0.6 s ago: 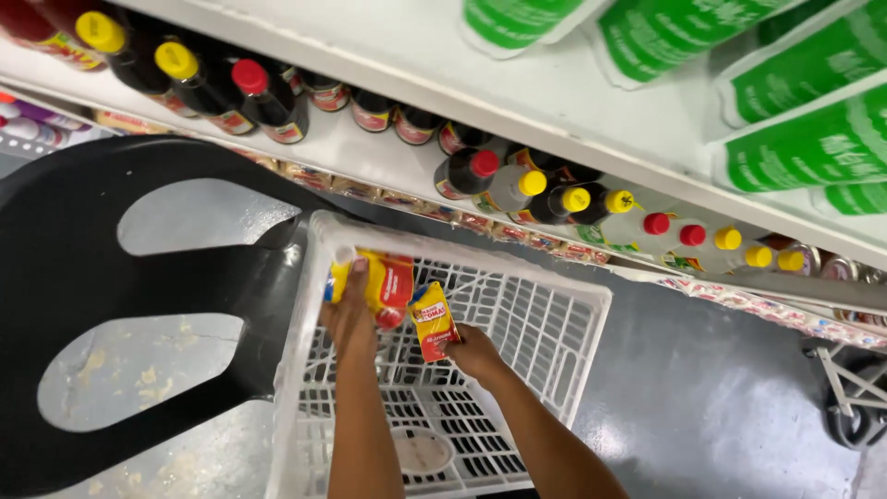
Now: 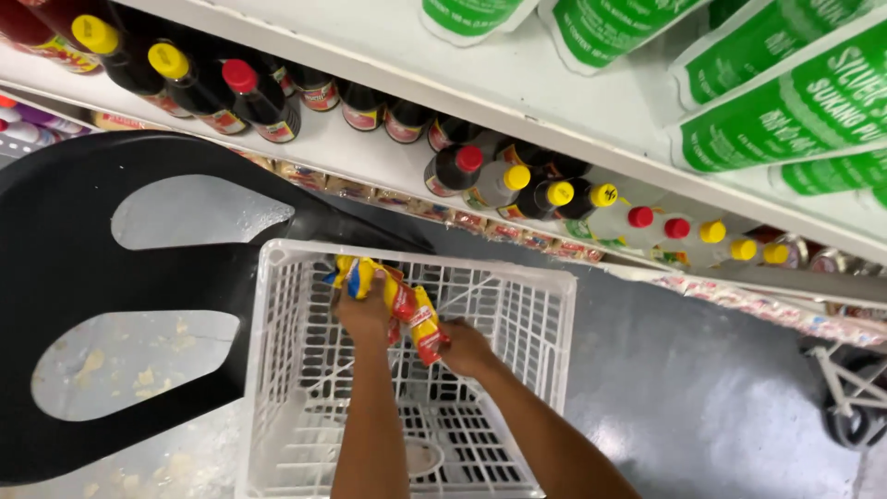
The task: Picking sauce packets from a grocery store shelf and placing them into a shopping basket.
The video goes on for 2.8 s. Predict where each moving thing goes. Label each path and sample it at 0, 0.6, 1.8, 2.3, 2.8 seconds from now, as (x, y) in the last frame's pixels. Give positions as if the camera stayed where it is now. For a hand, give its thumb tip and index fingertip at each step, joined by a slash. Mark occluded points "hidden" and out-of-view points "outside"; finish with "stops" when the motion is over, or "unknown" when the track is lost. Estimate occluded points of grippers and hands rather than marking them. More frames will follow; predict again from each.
bunch of yellow and red sauce packets: (374, 287) (371, 316) outside outside outside
yellow and red sauce packet: (425, 327) (429, 355) outside outside outside
left hand: (381, 270)/(366, 270) (366, 295)/(361, 302) outside outside outside
right hand: (439, 344)/(435, 329) (448, 376)/(449, 367) outside outside outside

